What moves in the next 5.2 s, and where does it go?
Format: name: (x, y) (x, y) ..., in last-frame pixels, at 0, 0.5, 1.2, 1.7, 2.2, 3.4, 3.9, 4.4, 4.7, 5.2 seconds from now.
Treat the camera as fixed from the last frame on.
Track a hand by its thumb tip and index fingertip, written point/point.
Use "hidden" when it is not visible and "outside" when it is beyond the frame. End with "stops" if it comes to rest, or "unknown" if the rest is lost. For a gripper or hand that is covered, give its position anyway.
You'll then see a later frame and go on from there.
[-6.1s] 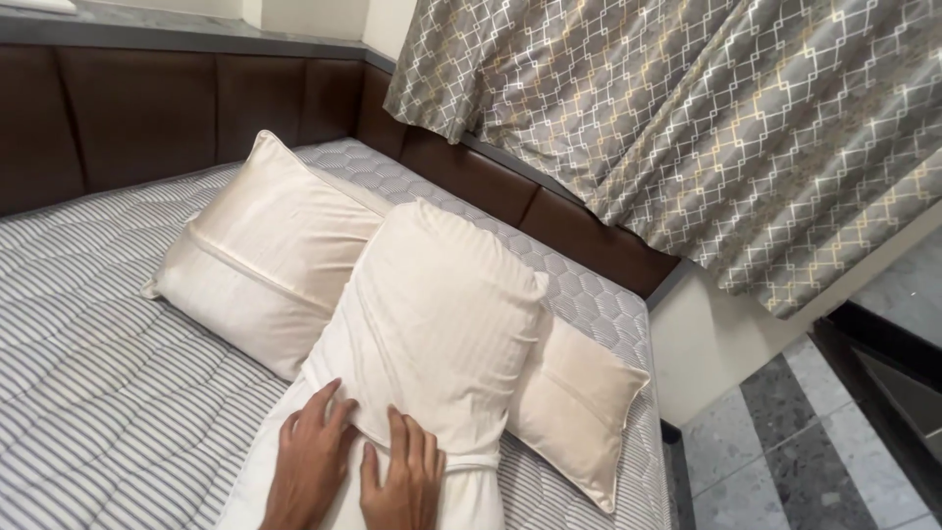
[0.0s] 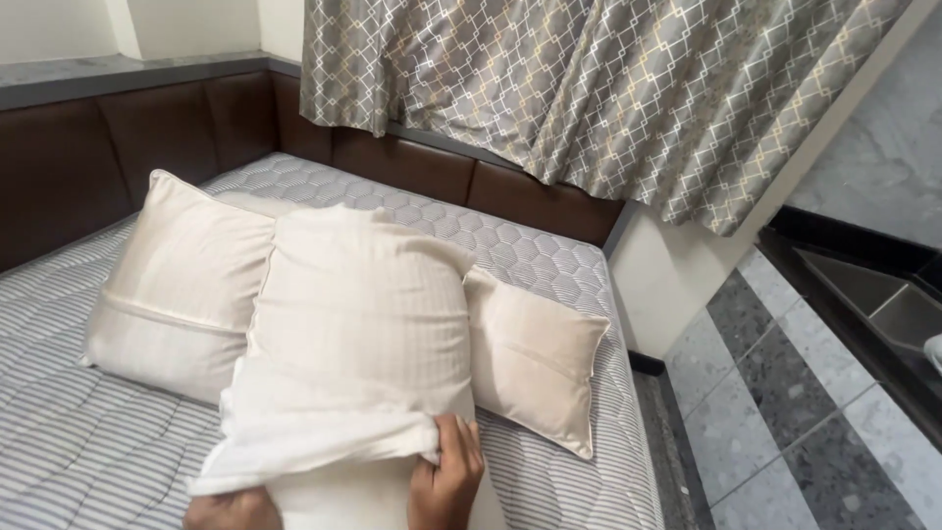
cream striped pillowcase: (358, 339) (355, 303) (356, 314) (357, 303) (357, 299) (373, 300) (376, 326) (390, 331) stops
long white pillow: (346, 498) (331, 452) (360, 454) (364, 495) (385, 484) (404, 472) (368, 490) (378, 497) (385, 512) (378, 505)
right hand: (434, 449)/(439, 427) (408, 422)/(392, 391) (402, 430)/(404, 420) (430, 434)/(428, 407) (452, 410)/(455, 391) (449, 436)/(458, 430) (445, 473)/(456, 469) (446, 463)/(458, 464) (449, 462)/(466, 475) (461, 482)/(476, 465)

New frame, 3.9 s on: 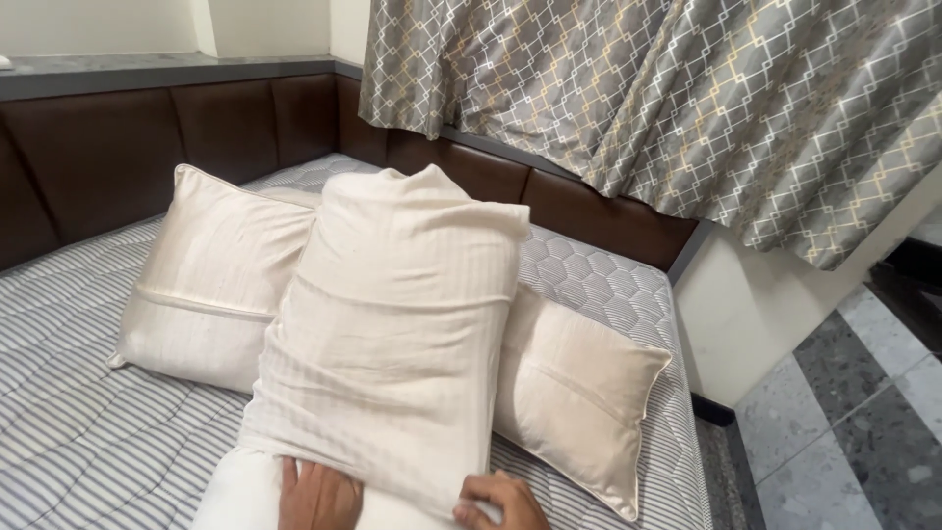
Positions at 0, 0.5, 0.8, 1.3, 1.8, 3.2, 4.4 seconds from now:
long white pillow: (375, 508) (384, 519) outside (382, 529) (385, 523) (397, 529) (398, 525)
left hand: (355, 486)/(338, 450) (359, 511)/(343, 478) (369, 475)/(357, 446) (363, 473)/(350, 442) (360, 471)/(346, 442) (384, 485)/(366, 449) (378, 499)/(369, 477)
right hand: (456, 505)/(470, 502) (459, 493)/(473, 496) (460, 495)/(479, 512) (471, 521)/(491, 502) outside/(487, 517) outside/(502, 521) (465, 505)/(470, 499)

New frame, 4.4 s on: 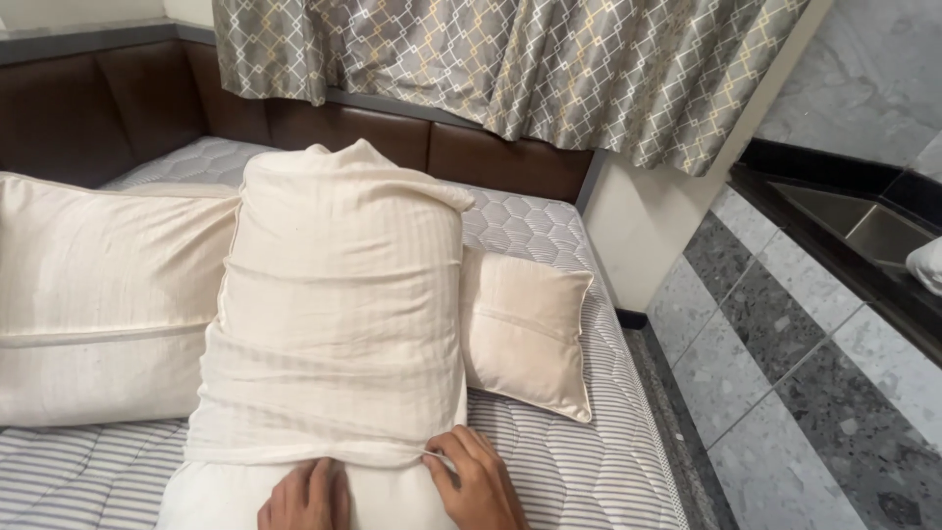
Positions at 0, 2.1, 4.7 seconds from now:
cream striped pillowcase: (339, 306) (355, 318) (275, 266)
long white pillow: (368, 498) (263, 518) (379, 440)
left hand: (342, 481)/(328, 464) outside outside
right hand: (429, 458)/(433, 452) (483, 450)/(484, 425) (204, 452)/(184, 428)

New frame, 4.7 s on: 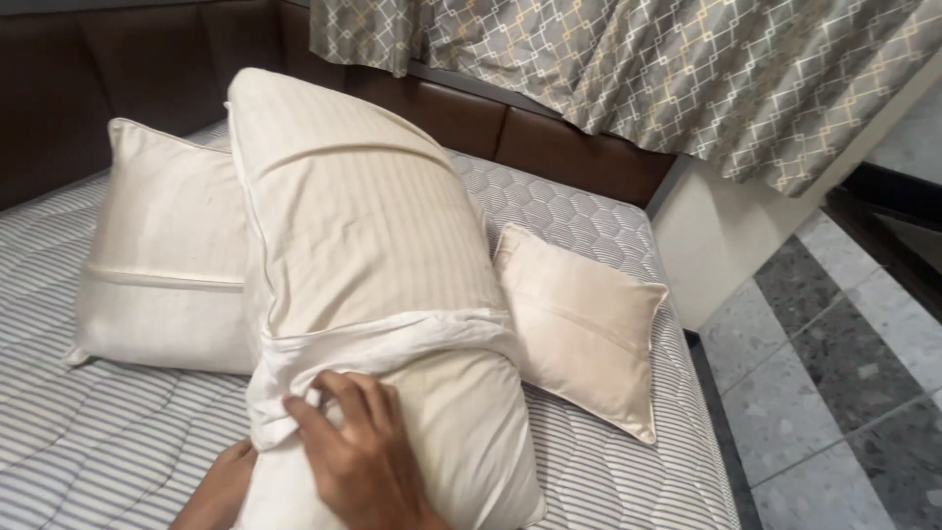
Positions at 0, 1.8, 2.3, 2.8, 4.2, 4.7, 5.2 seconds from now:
cream striped pillowcase: (361, 243) (376, 268) (365, 264) (384, 276) (402, 295) (399, 294) (408, 301)
long white pillow: (442, 434) (481, 462) (475, 464) (512, 473) (433, 519) (424, 516) (413, 519)
right hand: (305, 429)/(290, 402) (305, 439)/(332, 385) (295, 494)/(280, 474) (375, 476)/(348, 429) (516, 487)/(528, 414) (515, 488)/(522, 453) (509, 510)/(515, 464)

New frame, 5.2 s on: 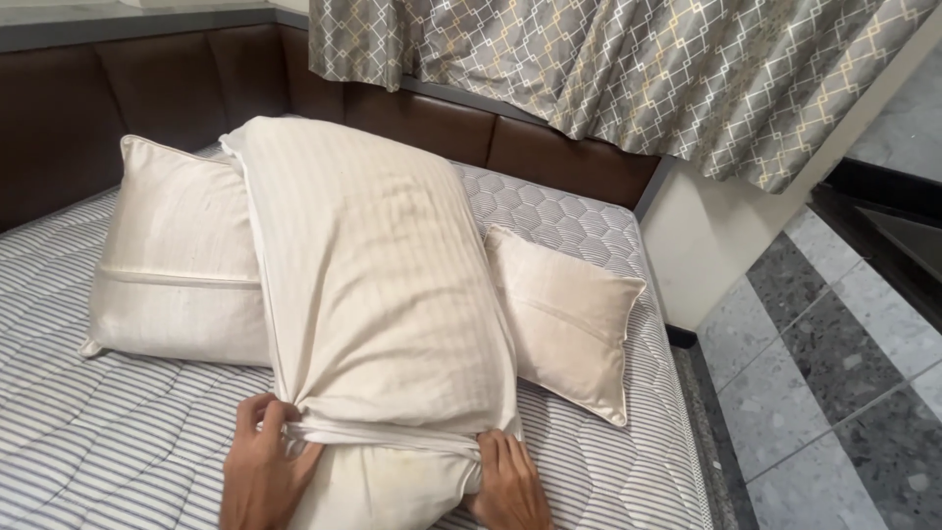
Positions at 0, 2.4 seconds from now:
cream striped pillowcase: (380, 287) (330, 262)
left hand: (321, 437)/(293, 417) (253, 415)/(230, 411)

